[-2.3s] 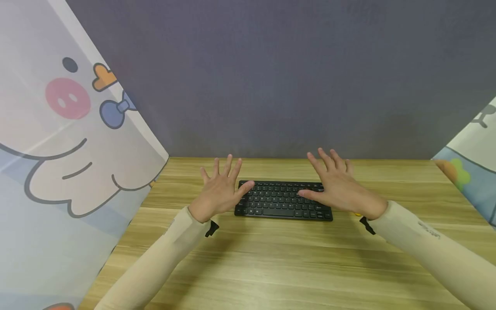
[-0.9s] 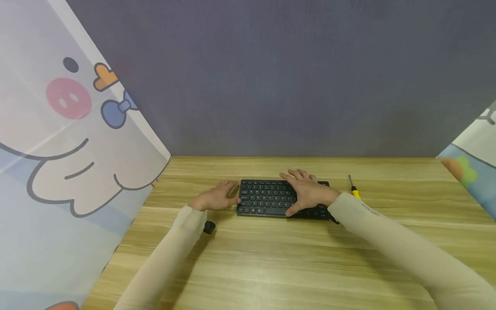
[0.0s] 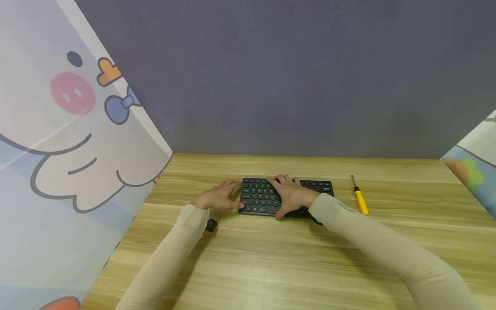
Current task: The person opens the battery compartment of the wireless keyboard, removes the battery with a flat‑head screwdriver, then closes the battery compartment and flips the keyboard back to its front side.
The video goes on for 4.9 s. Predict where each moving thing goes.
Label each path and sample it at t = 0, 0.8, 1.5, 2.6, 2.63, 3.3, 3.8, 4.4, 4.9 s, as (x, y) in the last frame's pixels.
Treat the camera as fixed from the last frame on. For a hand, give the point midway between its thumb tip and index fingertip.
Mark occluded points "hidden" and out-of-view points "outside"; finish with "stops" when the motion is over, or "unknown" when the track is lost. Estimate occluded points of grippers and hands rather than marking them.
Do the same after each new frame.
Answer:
black wireless keyboard: (287, 198) (287, 189) (278, 177) (272, 165) (272, 165) (278, 164) (286, 165) (290, 164) (292, 166)
right hand: (270, 200) (273, 188) (269, 172) (273, 158) (274, 159) (280, 160) (288, 157) (297, 150) (303, 145)

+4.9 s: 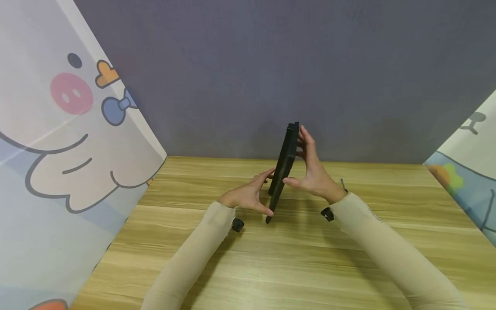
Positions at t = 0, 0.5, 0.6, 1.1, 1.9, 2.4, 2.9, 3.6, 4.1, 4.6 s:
black wireless keyboard: (284, 171) (281, 172) (281, 172) (277, 175) (277, 181) (277, 184) (275, 188) (274, 195) stops
left hand: (275, 192) (266, 193) (265, 193) (258, 194) (252, 194) (250, 194) (250, 195) (252, 198) (252, 198) (243, 194)
right hand: (294, 151) (296, 153) (296, 154) (299, 157) (307, 168) (311, 175) (313, 183) (312, 197) (311, 200) (305, 185)

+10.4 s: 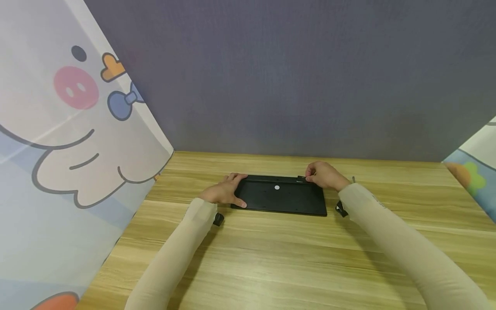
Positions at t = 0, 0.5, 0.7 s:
small black battery cover: (305, 178) (315, 170) (319, 170)
right hand: (310, 180) (319, 172) (324, 172)

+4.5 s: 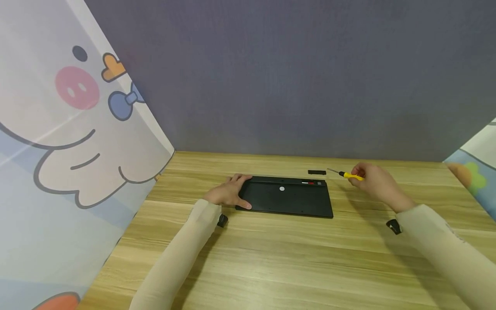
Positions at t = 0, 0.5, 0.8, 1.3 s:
yellow-handled screwdriver: (346, 175) (340, 169) (335, 166) (326, 162)
right hand: (356, 180) (343, 170) (341, 161) (329, 153)

